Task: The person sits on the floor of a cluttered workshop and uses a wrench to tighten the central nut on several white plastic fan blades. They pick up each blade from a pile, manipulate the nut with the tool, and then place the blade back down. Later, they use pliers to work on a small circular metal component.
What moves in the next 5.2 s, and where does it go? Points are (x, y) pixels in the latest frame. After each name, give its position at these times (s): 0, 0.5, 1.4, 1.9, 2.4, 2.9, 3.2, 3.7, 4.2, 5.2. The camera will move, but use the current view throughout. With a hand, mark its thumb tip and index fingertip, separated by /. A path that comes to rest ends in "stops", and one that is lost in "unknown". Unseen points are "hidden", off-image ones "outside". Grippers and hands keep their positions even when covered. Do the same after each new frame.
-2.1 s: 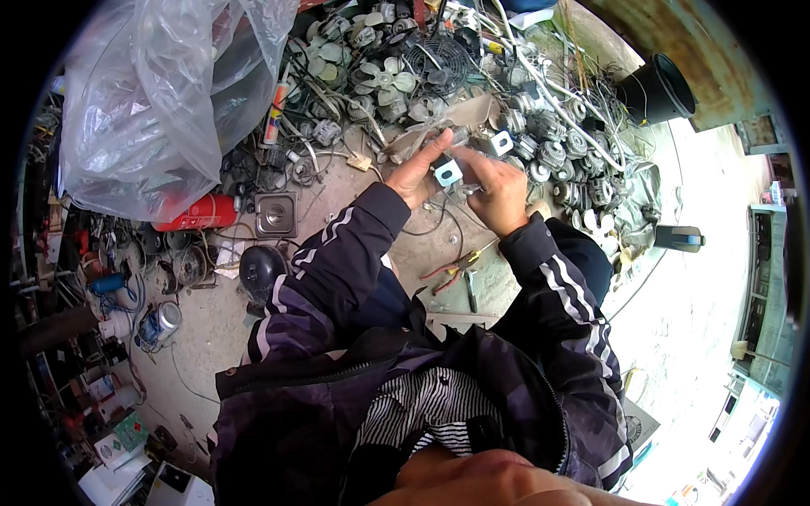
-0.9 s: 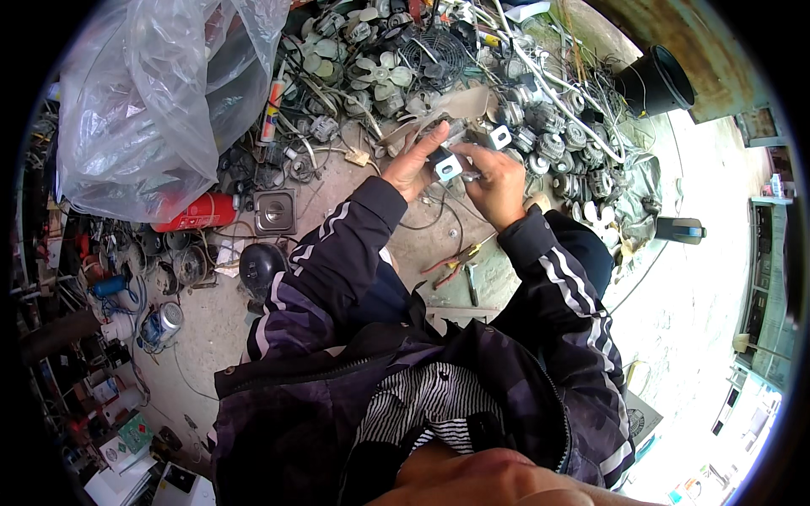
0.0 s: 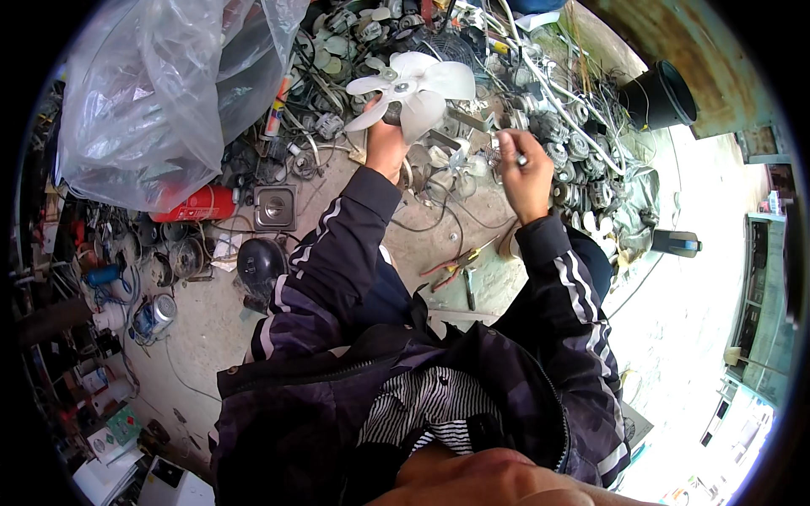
white five-blade plastic fan: (411, 92) (443, 111) (453, 110) (474, 114) (452, 136) (430, 110) (441, 118) (450, 125) (450, 127) (447, 132)
fan motor with metal mounting brackets: (411, 123) (434, 126) (443, 126) hidden hidden hidden hidden hidden hidden hidden
small steel wrench: (516, 154) (531, 149) hidden hidden hidden (518, 146) (472, 141) (467, 146) stops
left hand: (430, 112)/(396, 88) (443, 119)/(418, 89) (455, 128)/(422, 79) (440, 146)/(447, 101) (449, 134)/(457, 136) (418, 108)/(434, 113) (439, 122)/(439, 119) (459, 138)/(441, 123) (466, 144)/(420, 107) (467, 150)/(416, 103)
right hand: (502, 137)/(502, 136) (507, 139)/(497, 151) (505, 145)/(492, 151) (530, 138)/(518, 137) (527, 132)/(513, 139) (538, 137)/(515, 138) (485, 155)/(465, 165) (475, 159)/(455, 166) (474, 161)/(456, 169) (473, 159)/(463, 178)

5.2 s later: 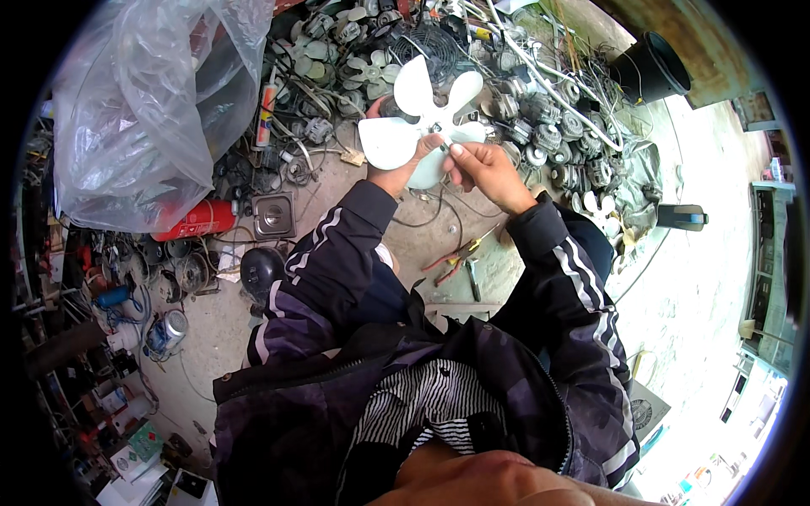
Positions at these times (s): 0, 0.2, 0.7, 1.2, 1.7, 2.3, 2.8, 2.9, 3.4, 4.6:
small steel wrench: (447, 142) (451, 143) (448, 136) (445, 140) (445, 142) (460, 129) (444, 136) (445, 137) (447, 143) (458, 140)
left hand: (446, 141)/(391, 99) (446, 146)/(398, 97) (434, 128)/(419, 110) (439, 132)/(394, 98) (442, 136)/(396, 100) (431, 127)/(420, 118) (432, 126)/(420, 117) (432, 127)/(420, 116) (443, 139)/(391, 100) (449, 147)/(398, 100)
right hand: (454, 149)/(447, 169) (465, 148)/(463, 158) (465, 150)/(449, 165) (454, 152)/(435, 164) (451, 152)/(435, 164) (476, 142)/(460, 156) (458, 149)/(440, 161) (457, 149)/(439, 161) (456, 154)/(444, 168) (474, 142)/(472, 149)

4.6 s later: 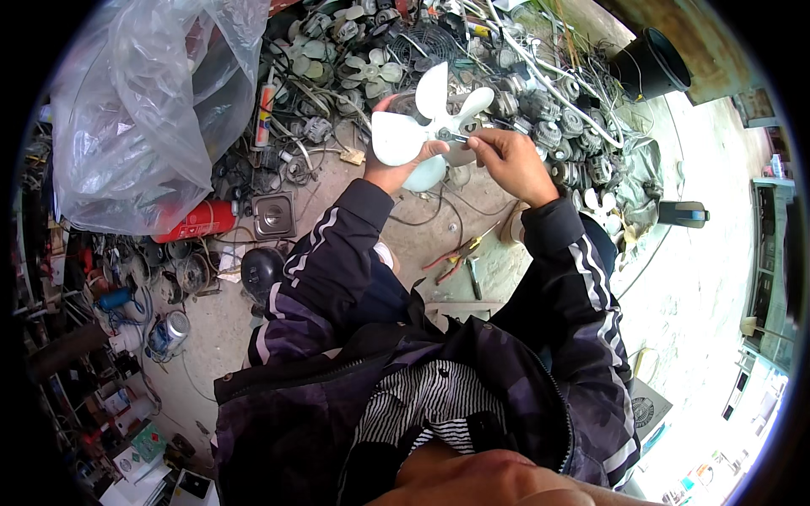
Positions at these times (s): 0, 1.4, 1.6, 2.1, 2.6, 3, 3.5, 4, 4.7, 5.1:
left hand: (449, 146)/(398, 98) (447, 137)/(409, 99) (439, 126)/(414, 106) (445, 139)/(401, 101) (432, 126)/(438, 125) (439, 132)/(440, 124) (443, 137)/(438, 128) (443, 143)/(430, 128) (438, 138)/(429, 127) (443, 152)/(410, 112)
right hand: (474, 140)/(473, 147) (472, 137)/(469, 148) (464, 141)/(452, 159) (453, 148)/(438, 165) (480, 138)/(466, 151) (475, 140)/(462, 155) (465, 144)/(454, 160) (469, 146)/(461, 161) (460, 144)/(447, 160) (469, 142)/(472, 148)

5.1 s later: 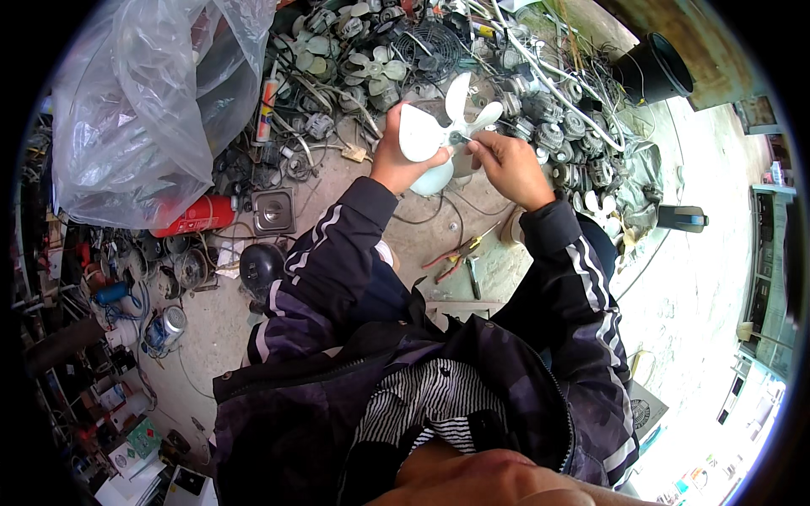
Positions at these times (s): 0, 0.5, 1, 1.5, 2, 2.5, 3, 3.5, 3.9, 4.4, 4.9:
small steel wrench: (466, 139) (475, 130) (479, 137) (477, 132) stops
left hand: (448, 151)/(415, 110) (456, 148)/(451, 133) stops
right hand: (474, 142)/(477, 148) (465, 141)/(471, 132) (466, 139)/(472, 132) (467, 140)/(473, 128) (470, 138)/(474, 128) (472, 138)/(474, 128) (473, 138)/(476, 129) (472, 139)/(474, 128) (470, 141)/(473, 131) (471, 138)/(474, 128) (472, 136)/(476, 123)

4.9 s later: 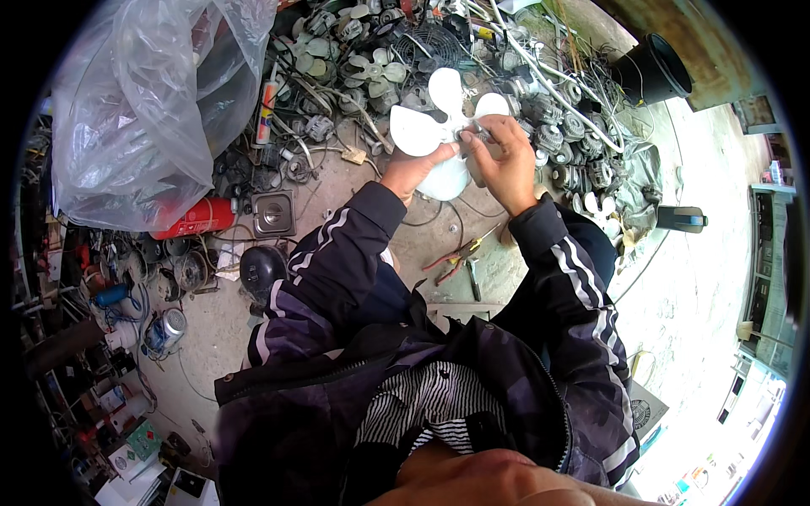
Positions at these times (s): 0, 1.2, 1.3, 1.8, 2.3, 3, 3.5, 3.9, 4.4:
white five-blade plastic fan: (445, 130) (443, 131) (446, 130) (443, 130) (446, 133) (452, 120) (416, 74) (406, 68) (424, 84)
small steel wrench: (482, 134) (478, 133) (481, 136) (481, 138) (478, 138) (499, 105) outside outside (509, 63)
left hand: (455, 147)/(451, 135) (455, 147)/(453, 134) (455, 147)/(453, 134) (455, 146)/(450, 134) (454, 148)/(449, 136) (461, 134)/(449, 115) (414, 89)/(421, 82) (400, 86)/(414, 82) (415, 96)/(424, 95)
right hand: (471, 138)/(475, 125) (472, 141)/(471, 126) (473, 141)/(472, 127) (477, 139)/(473, 125) (470, 147)/(476, 131) (480, 109)/(492, 102) outside outside (490, 80)/(503, 82)

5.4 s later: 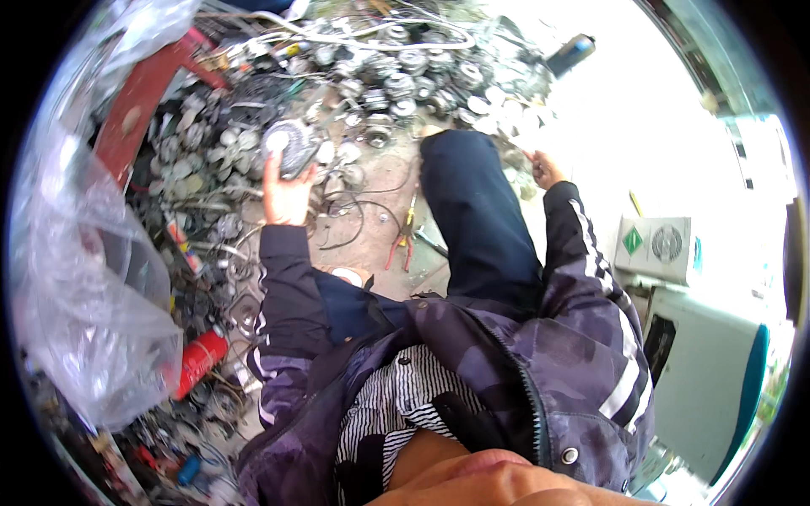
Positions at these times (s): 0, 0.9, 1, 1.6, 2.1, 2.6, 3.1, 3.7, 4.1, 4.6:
fan motor with metal mounting brackets: (291, 147) (256, 172) (259, 184) (330, 100) (304, 122) (304, 122) hidden hidden hidden hidden
small steel wrench: hidden hidden hidden hidden hidden (360, 116) (346, 106) (313, 82) (341, 108) (282, 128)
dirty translucent fan with motor: hidden hidden hidden (326, 170) (326, 170) (338, 149) (255, 95) (245, 142) (246, 143) (254, 143)
left hand: (273, 154)/(281, 142) (280, 151)/(296, 146) (263, 157)/(249, 174) (198, 191)/(203, 187) (206, 189)/(211, 184) (209, 174)/(208, 177) (270, 135)/(288, 132) (250, 151)/(274, 136) (242, 156)/(257, 149) (259, 150)/(266, 142)
right hand: (533, 151)/(527, 150) (356, 133)/(358, 145) (357, 136)/(360, 148) (395, 56)/(402, 65) (366, 175)/(369, 179) (359, 131)/(366, 124) (326, 37)/(337, 36) (304, 97)/(311, 99) (335, 93)/(325, 94) (300, 128)/(296, 140)

